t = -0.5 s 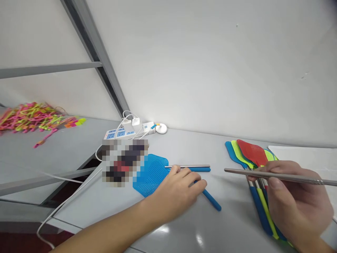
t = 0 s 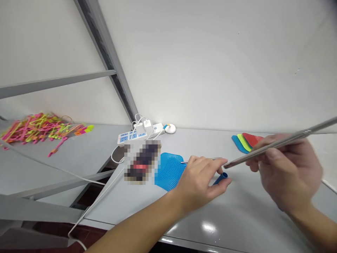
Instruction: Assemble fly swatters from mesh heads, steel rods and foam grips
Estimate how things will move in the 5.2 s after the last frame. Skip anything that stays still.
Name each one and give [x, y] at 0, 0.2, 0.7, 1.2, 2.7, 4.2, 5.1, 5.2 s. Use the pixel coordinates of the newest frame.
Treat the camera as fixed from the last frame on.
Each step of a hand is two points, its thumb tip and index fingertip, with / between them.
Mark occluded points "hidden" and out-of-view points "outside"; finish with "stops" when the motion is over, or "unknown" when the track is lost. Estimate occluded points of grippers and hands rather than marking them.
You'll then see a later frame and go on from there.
telescopic steel rod: [284, 143] [263, 150] [281, 160] [270, 157] [265, 171] [229, 154] [212, 165] [213, 163]
blue foam grip: [219, 181] [216, 177] [222, 179] [218, 177] [224, 180] [200, 153] [199, 162] [200, 160]
left hand: [229, 180]/[228, 165] [226, 179]/[223, 158] [228, 180]/[232, 164] [228, 180]/[231, 176] [242, 184]/[237, 183] [210, 156]/[205, 149] [192, 142]/[201, 148] [200, 145]/[203, 150]
right hand: [263, 150]/[270, 145] [252, 156]/[258, 153] [267, 162]/[272, 159] [261, 163]/[269, 158] [268, 164]/[256, 164] [231, 156]/[229, 155] [214, 168]/[206, 167] [215, 166]/[206, 164]

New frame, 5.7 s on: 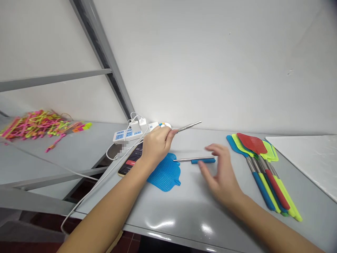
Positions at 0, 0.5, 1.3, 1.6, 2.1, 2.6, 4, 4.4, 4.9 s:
telescopic steel rod: [184, 128] [193, 139] [196, 142] [192, 140] [213, 155] [216, 157] [210, 154] [212, 159] [208, 160]
blue foam grip: [164, 134] [172, 138] [184, 145] [189, 150] [198, 158] [202, 162] hidden hidden [182, 199]
blue mesh swatter head: [165, 176] [168, 180] [187, 193] [212, 161] [269, 128] [267, 129] [246, 128] [238, 132] [226, 138]
left hand: [177, 132]/[172, 141] [183, 139]/[178, 148] [185, 141]/[179, 152] [184, 140]/[179, 151] [200, 159]/[195, 166] [203, 165]/[200, 170] [206, 157]/[204, 171] [212, 163]/[207, 172] [208, 161]/[208, 173]
right hand: [201, 164]/[203, 149] [180, 213]/[176, 190] [189, 210]/[190, 177] [212, 163]/[211, 163] [265, 131]/[258, 142] [265, 134]/[255, 142] [235, 135]/[237, 151] [218, 145]/[211, 149] [211, 151]/[203, 157]

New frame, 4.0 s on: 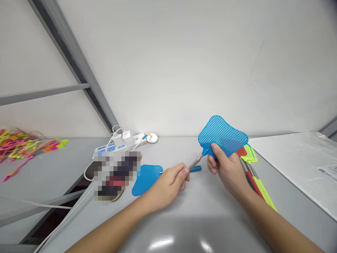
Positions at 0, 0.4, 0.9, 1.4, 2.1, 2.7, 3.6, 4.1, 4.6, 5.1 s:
telescopic steel rod: [194, 164] [196, 169] [192, 171] [185, 185] [211, 219] outside hidden hidden hidden hidden
blue foam grip: hidden hidden [167, 219] [166, 217] [151, 231] hidden hidden hidden hidden hidden
blue mesh swatter head: [222, 137] [216, 141] [206, 147] [206, 146] outside hidden hidden hidden hidden hidden
left hand: [190, 169]/[189, 183] [196, 174]/[193, 184] [192, 172]/[194, 185] [190, 170]/[194, 186] outside/[176, 197] outside unknown
right hand: [214, 144]/[217, 159] [200, 155]/[195, 159] [194, 161]/[188, 168] [196, 159]/[185, 163] [237, 205]/[228, 196] outside unknown

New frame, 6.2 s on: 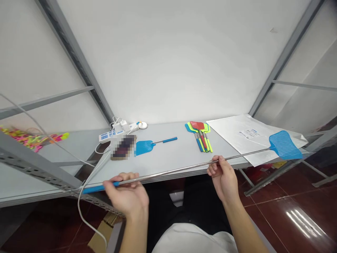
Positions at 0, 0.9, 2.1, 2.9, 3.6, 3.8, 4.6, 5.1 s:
telescopic steel rod: [192, 166] [188, 175] [168, 166] [201, 154] [211, 130] [208, 131] [203, 134] [204, 136]
blue foam grip: [101, 188] [117, 183] [134, 173] [181, 165] [211, 135] [209, 136] [204, 138] [207, 145]
blue mesh swatter head: [285, 145] [267, 168] [208, 156] [222, 141] [210, 116] [206, 121] [199, 125] [200, 127]
left hand: [110, 181]/[123, 183] [108, 177]/[107, 183] [125, 167]/[127, 181] [185, 163]/[188, 160] [195, 143]/[198, 144] [179, 141]/[182, 142] [178, 141]/[181, 144] [172, 145]/[175, 146]
right hand: [217, 158]/[210, 161] [250, 156]/[237, 152] [205, 156]/[199, 148] [196, 151]/[190, 154] [208, 132]/[210, 131] [207, 133]/[208, 134] [203, 134]/[204, 137] [173, 140]/[170, 141]

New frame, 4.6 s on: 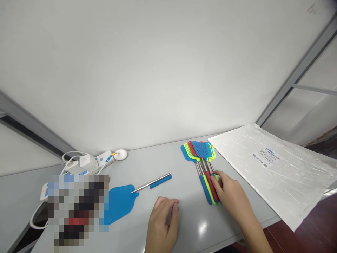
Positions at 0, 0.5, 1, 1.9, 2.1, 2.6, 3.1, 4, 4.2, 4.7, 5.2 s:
blue foam grip: [214, 178] [220, 193] stops
telescopic steel rod: [151, 183] [151, 183] [150, 188] [149, 218] [157, 240] hidden hidden outside outside outside outside
blue foam grip: [161, 181] [161, 181] [159, 190] [145, 251] outside outside outside outside outside outside outside
left hand: [177, 205]/[182, 206] [166, 210]/[172, 209] [153, 217]/[159, 215] outside/[155, 244] outside outside outside outside outside outside outside
right hand: [213, 176]/[213, 175] [167, 189]/[164, 187] [157, 192]/[159, 190] [142, 236]/[150, 248] outside outside unknown

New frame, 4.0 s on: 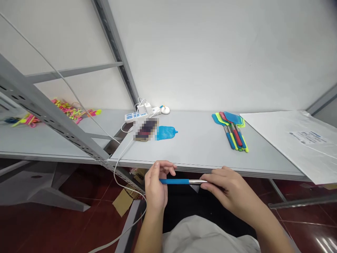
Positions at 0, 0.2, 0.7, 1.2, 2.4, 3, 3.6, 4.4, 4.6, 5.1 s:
telescopic steel rod: [197, 181] [189, 179] [183, 173] [150, 143] [204, 164] [207, 165] [208, 169] [199, 171] [200, 171] [207, 163]
blue foam grip: [174, 181] [170, 180] [170, 178] [150, 159] [188, 178] [190, 179] [182, 177] [172, 175] [172, 176] [153, 169]
blue mesh swatter head: [166, 133] [166, 133] [166, 133] [165, 133] [235, 142] [236, 142] [233, 146] [235, 172] [235, 171] [282, 160]
left hand: [158, 163]/[173, 166] [150, 162]/[170, 165] [161, 161]/[171, 165] [148, 159]/[154, 158] [197, 174]/[197, 174] [198, 173]/[200, 177] [201, 175]/[205, 185] [198, 170]/[200, 167] [198, 171]/[201, 170] [173, 164]/[179, 163]
right hand: [204, 185]/[201, 185] [194, 182]/[193, 183] [185, 177]/[182, 177] [160, 137]/[163, 120] [243, 141]/[237, 144] [243, 143]/[238, 147] [237, 146]/[235, 157] [205, 168]/[202, 171] [209, 169]/[204, 171] [252, 156]/[249, 157]

